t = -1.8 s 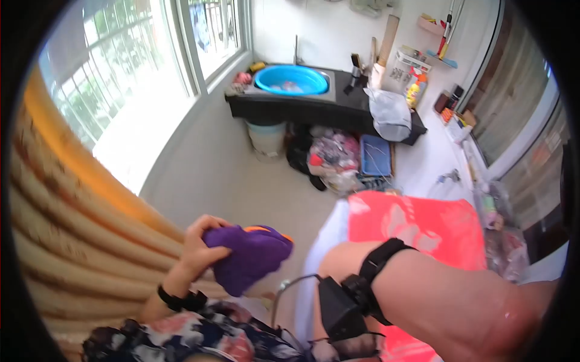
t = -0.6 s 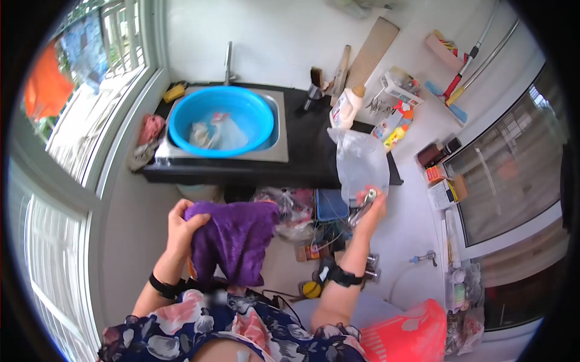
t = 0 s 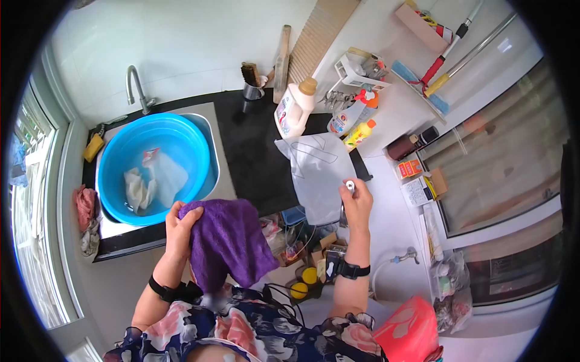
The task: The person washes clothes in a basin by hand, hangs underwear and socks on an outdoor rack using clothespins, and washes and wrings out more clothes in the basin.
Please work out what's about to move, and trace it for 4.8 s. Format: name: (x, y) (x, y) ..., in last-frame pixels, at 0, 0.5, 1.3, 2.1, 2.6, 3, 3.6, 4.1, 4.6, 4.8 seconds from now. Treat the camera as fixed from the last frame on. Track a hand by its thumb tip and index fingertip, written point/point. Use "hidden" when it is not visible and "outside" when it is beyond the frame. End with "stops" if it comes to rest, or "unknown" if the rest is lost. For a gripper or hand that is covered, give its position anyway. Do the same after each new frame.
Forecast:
purple towel with orange trim: (227, 243) (273, 173) (265, 173) (270, 172) (269, 175) (271, 177) (269, 178) (271, 175) (267, 170) (260, 171)
metal clothespin: (347, 201) (351, 121) hidden hidden hidden hidden hidden hidden hidden hidden
large detergent jug with gold cap: (295, 110) (295, 110) (295, 110) (298, 105) (331, 103) (403, 152) (378, 148) (371, 147) stops
left hand: (199, 207)/(193, 208) (254, 174)/(241, 170) (242, 175)/(231, 174) (255, 187)/(250, 166) (253, 186)/(250, 164) (251, 186)/(249, 164) (250, 187)/(247, 165) (253, 184)/(249, 162) (247, 183)/(239, 166) (242, 183)/(234, 168)
right hand: (340, 187)/(346, 182) (363, 124)/(359, 123) (331, 120)/(329, 117) (296, 111)/(301, 108) (338, 116)/(340, 110) (405, 163)/(410, 160) (380, 148)/(382, 147) (379, 157)/(386, 156) (299, 170)/(299, 160) (301, 165)/(304, 156)

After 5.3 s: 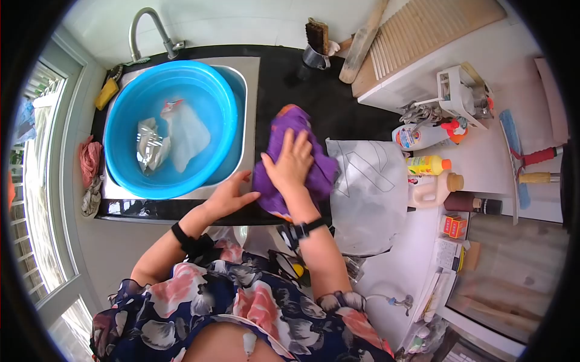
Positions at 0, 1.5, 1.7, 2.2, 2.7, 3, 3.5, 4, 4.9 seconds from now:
purple towel with orange trim: (295, 163) (246, 134) (226, 173) (130, 226) (112, 223) (177, 207) (332, 195) (293, 175) (297, 161)
bunch of white socks: (172, 138) (172, 138) (172, 138) (172, 138) (172, 138) (172, 138) (172, 138) (172, 138) (172, 150)
crumpled grey rag: (91, 197) (91, 197) (91, 197) (96, 190) (98, 186) (107, 176) (109, 174) (101, 185) (89, 205)
left hand: (259, 194)/(250, 170) (158, 199)/(158, 195) (139, 208)/(138, 204) (95, 201)/(87, 195) (88, 196)/(88, 194) (98, 184)/(94, 183) (113, 182)/(99, 173) (103, 151)/(105, 153) (147, 134)/(150, 131)
right hand: (269, 153)/(295, 128) (246, 122)/(241, 103) (230, 158)/(222, 140) (133, 222)/(122, 211) (105, 226)/(95, 214) (161, 214)/(146, 204) (326, 183)/(332, 165) (291, 161)/(302, 139) (163, 155)/(166, 154)

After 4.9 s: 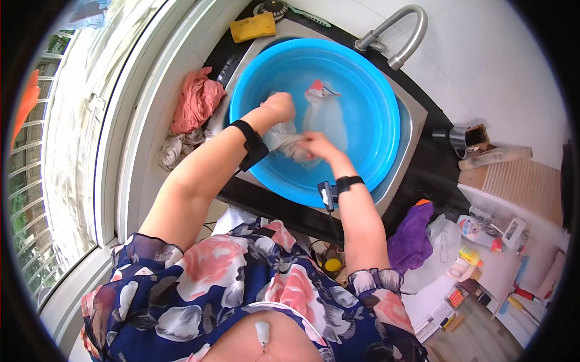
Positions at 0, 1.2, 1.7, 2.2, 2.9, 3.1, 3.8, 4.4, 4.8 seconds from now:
bunch of white socks: (301, 134) (309, 121) (309, 121) (305, 122) (287, 115) (305, 118) (333, 138) (351, 143) (337, 142)
left hand: (288, 107)/(289, 102) (310, 112)/(309, 119) (306, 107)/(311, 122) (316, 123)/(321, 128) (277, 112)/(264, 115) (280, 109)/(285, 122) (337, 134)/(341, 132) (350, 148)/(354, 147) (342, 152)/(340, 154)
right hand: (298, 142)/(297, 138) (318, 107)/(319, 120) (317, 110)/(316, 118) (309, 111)/(311, 121) (292, 128)/(300, 117) (310, 129)/(307, 107) (335, 114)/(332, 115) (359, 128)/(336, 113) (335, 123)/(335, 113)

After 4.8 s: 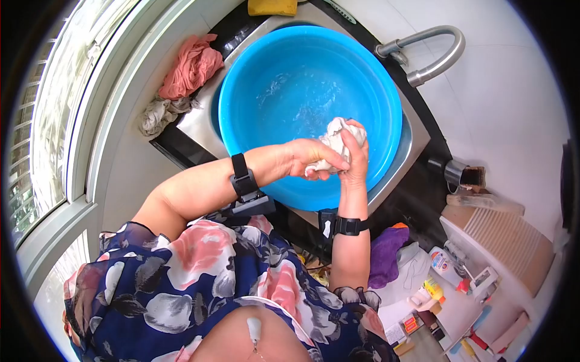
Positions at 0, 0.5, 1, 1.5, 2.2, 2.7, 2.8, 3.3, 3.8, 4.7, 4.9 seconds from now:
bunch of white socks: (337, 145) (330, 138) (331, 150) (347, 167) (318, 160) (316, 141) (315, 141) (315, 132) (333, 156) (325, 176) (322, 167)
left hand: (348, 159)/(343, 159) (329, 163)/(326, 153) (344, 166)/(343, 168) (354, 159)/(367, 176) (331, 180)/(320, 178) (320, 166)/(314, 161) (319, 163)/(314, 157) (318, 126)/(325, 136) (334, 146)/(338, 155) (327, 192)/(323, 184) (326, 186)/(325, 175)
right hand: (347, 129)/(348, 118) (324, 121)/(335, 119) (392, 130)/(357, 108) (397, 153)/(386, 142) (326, 129)/(325, 136) (313, 119)/(316, 129) (316, 128)/(316, 120) (324, 154)/(338, 142) (369, 155)/(378, 132) (318, 147)/(337, 157) (317, 135)/(333, 150)

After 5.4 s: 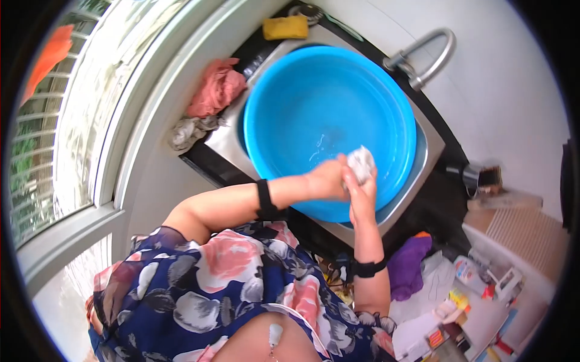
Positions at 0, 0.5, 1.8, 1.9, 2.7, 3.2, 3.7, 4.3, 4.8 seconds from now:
purple towel with orange trim: (408, 267) (408, 267) (408, 279) (417, 273) stops
bunch of white socks: (359, 166) (427, 221) (446, 216) stops
pink garment: (216, 88) (221, 84) (284, 114) (307, 123) (324, 154) (332, 149) (339, 152) (331, 146) (331, 148)
left hand: (352, 193)/(349, 172) (227, 92)/(214, 68) (302, 101)/(313, 103) (324, 112)/(331, 114) (324, 149)/(311, 137) (336, 126)/(343, 141) (349, 147)/(352, 154) (314, 149)/(327, 118) (307, 122)/(306, 115)
right hand: (351, 165)/(365, 151) (432, 208)/(447, 204) (402, 255)/(416, 251) (394, 243)/(402, 235) (354, 156)/(355, 155) (339, 133)/(348, 131) (357, 133)/(364, 130) (345, 168)/(351, 147) (372, 173)/(373, 168)

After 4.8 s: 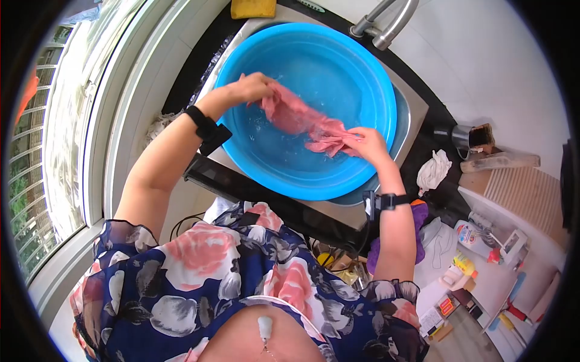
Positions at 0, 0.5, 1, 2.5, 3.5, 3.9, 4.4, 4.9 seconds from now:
pink garment: (304, 120) (313, 106) (286, 106) (292, 120) (279, 108) (293, 118) (288, 118) (292, 127)
left hand: (269, 96)/(269, 90) (287, 62)/(294, 68) (298, 140)/(300, 124) (301, 107)/(304, 110) (282, 104)/(292, 102) (289, 105)/(288, 110) (285, 87)/(303, 103) (295, 104)/(302, 109)
right hand: (345, 137)/(347, 132) (396, 106)/(379, 109) (317, 138)/(322, 127) (297, 95)/(298, 97) (263, 116)/(270, 105) (308, 102)/(312, 108) (281, 104)/(290, 107) (288, 90)/(293, 100)

